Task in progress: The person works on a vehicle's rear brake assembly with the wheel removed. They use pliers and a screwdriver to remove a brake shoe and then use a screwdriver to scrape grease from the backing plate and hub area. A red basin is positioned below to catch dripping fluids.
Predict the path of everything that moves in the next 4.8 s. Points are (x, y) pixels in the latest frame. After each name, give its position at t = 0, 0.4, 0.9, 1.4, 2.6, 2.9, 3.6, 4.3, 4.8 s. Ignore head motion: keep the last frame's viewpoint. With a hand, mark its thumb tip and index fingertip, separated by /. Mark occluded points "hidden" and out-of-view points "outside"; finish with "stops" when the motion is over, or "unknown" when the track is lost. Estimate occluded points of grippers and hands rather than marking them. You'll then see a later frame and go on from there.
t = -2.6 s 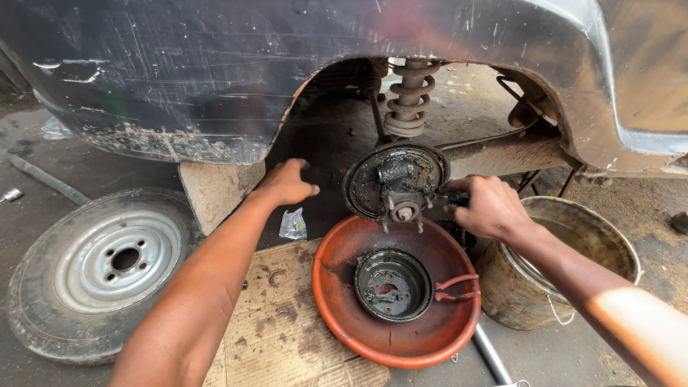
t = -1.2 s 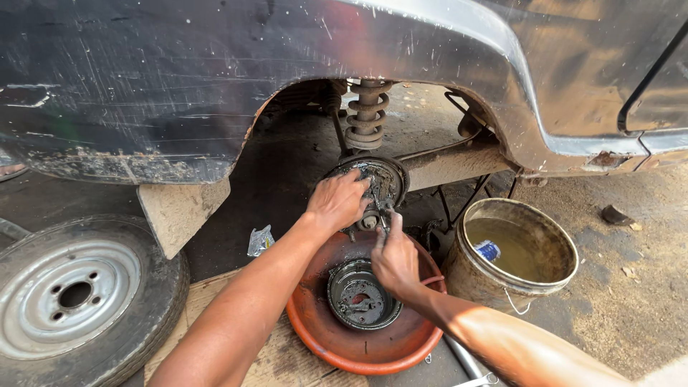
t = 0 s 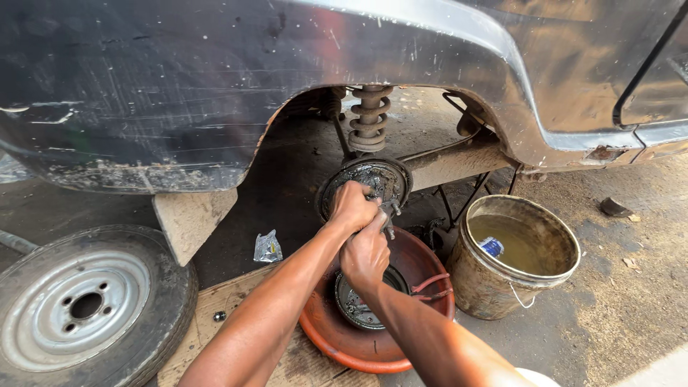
green-handled screwdriver: (384, 211) (381, 209) (380, 208) (424, 205) (361, 298) (343, 325) (343, 325) (326, 313) (331, 228)
left hand: (380, 201)/(368, 190) (375, 201)/(364, 190) (374, 199)/(362, 189) (436, 177)/(438, 169) (363, 198)/(333, 171) (338, 237)/(325, 222) (321, 315)/(326, 291) (302, 298)/(302, 300) (310, 237)/(327, 223)
right hand: (348, 222)/(376, 215) (353, 227)/(380, 206) (355, 228)/(375, 213) (423, 209)/(436, 196) (389, 179)/(394, 170) (407, 208)/(407, 203) (419, 269)/(417, 257) (430, 265)/(426, 255) (436, 230)/(441, 217)

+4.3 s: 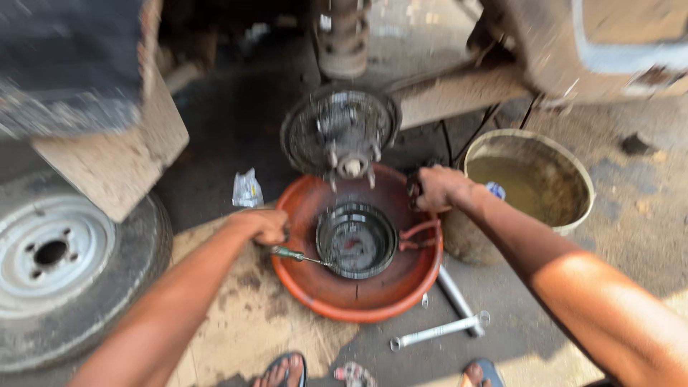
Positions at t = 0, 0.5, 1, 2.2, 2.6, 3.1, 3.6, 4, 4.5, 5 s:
green-handled screwdriver: (298, 256) (283, 167) (281, 112) (301, 125) (332, 134) (371, 146) (409, 157) (418, 94) (390, 93) (389, 98)
left hand: (274, 238)/(276, 239) (264, 176)/(290, 158) (284, 112)/(278, 105) (300, 122)/(303, 134) (306, 102)/(294, 99) (379, 146)/(366, 138) (408, 153)/(392, 139) (308, 128)/(305, 128) (317, 122)/(310, 128) (298, 119)/(298, 124)
right hand: (417, 207)/(415, 196) (424, 168)/(434, 152) (412, 156)/(431, 134) (408, 163)/(417, 146) (406, 154)/(418, 127) (408, 153)/(426, 132) (414, 116)/(404, 137) (418, 93)/(427, 99) (387, 98)/(388, 99) (381, 101)/(414, 108)

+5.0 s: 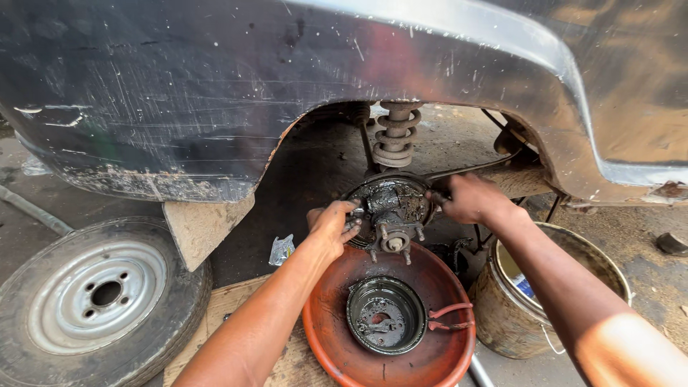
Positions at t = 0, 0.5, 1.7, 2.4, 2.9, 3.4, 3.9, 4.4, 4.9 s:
green-handled screwdriver: (432, 195) (451, 218) (418, 221) (408, 213) (418, 218) (420, 219) (427, 223) (429, 215) (432, 216)
left hand: (354, 204)/(353, 208) (368, 203)/(378, 209) (369, 194)/(373, 195) (362, 179)/(368, 185) (368, 179)/(373, 187) (374, 174)/(376, 185) (382, 171)/(398, 179) (394, 172)/(394, 183) (397, 178)/(400, 184)
right hand: (425, 197)/(451, 203) (454, 229)/(463, 219) (441, 252)/(428, 235) (418, 248)/(417, 231) (428, 243)/(419, 230) (417, 225)/(424, 210) (426, 223)/(433, 212) (430, 218)/(428, 229) (438, 224)/(442, 226)

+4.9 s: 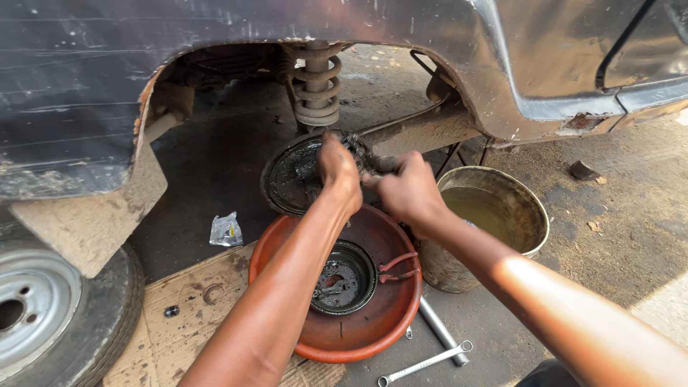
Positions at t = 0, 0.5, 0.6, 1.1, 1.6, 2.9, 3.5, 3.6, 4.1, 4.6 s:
green-handled screwdriver: (367, 172) (377, 175) (375, 175) (393, 177) (400, 180) (387, 160) (393, 176) (391, 177) (399, 174) (413, 176)
left hand: (327, 135)/(334, 142) (331, 135)/(335, 148) (333, 135)/(356, 141) (355, 144)/(369, 158) (374, 162)/(373, 179) (364, 141)/(358, 141) (350, 145)/(369, 154) (351, 143)/(370, 153) (368, 156)/(376, 160) (377, 164)/(359, 172)
right hand: (372, 180)/(379, 182) (375, 179)/(378, 169) (375, 180)/(385, 178) (387, 185)/(383, 175) (398, 192)/(403, 192) (387, 163)/(390, 178) (391, 184)/(385, 184) (386, 175)/(386, 187) (391, 182)/(392, 191) (410, 186)/(413, 194)

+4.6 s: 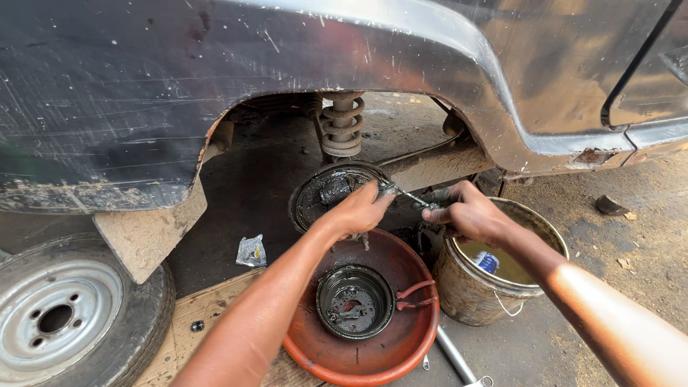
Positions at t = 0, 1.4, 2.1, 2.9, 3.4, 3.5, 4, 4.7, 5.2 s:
green-handled screwdriver: (426, 204) (382, 215) (361, 211) (382, 214) (387, 210) (393, 211) (399, 207) (393, 208) (427, 190)
left hand: (393, 193)/(377, 200) (356, 181)/(359, 172) (347, 188)/(352, 173) (343, 190)/(347, 176) (347, 190)/(345, 183) (345, 191)/(345, 185) (345, 193)/(347, 183) (346, 194)/(345, 183) (351, 199)/(352, 178)
right hand: (423, 214)/(426, 221) (386, 209)/(379, 215) (355, 216)/(364, 219) (377, 219)/(388, 227) (383, 217)/(385, 210) (390, 218)/(393, 213) (392, 214)/(400, 214) (388, 216)/(399, 222) (416, 185)/(431, 175)

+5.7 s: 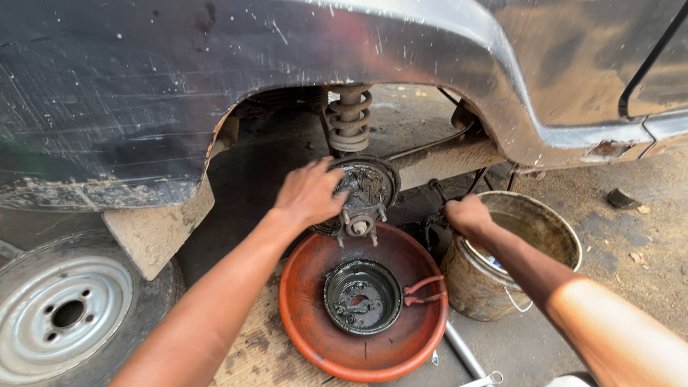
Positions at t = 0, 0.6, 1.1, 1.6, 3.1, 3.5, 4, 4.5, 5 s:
green-handled screwdriver: (445, 202) (414, 235) (386, 263) (336, 285) (374, 263) (420, 252) (419, 257) (411, 258) (400, 264)
small greasy metal piston: hidden hidden hidden hidden (317, 270) (362, 259) (363, 255) (366, 258) (358, 252)
left hand: (345, 191)/(338, 173) (280, 242)/(275, 224) (230, 308)/(227, 296) (225, 319)/(225, 305) (317, 261)/(323, 266) (360, 245)/(365, 250) (357, 245)/(362, 249) (358, 247)/(364, 249) (361, 254)/(347, 243)
right hand: (451, 210)/(450, 220) (445, 232)/(455, 228) (394, 274)/(382, 265) (353, 296)/(335, 284) (388, 283)/(387, 270) (442, 261)/(425, 247) (433, 264)/(423, 258) (418, 263)/(411, 256) (416, 273)/(410, 272)

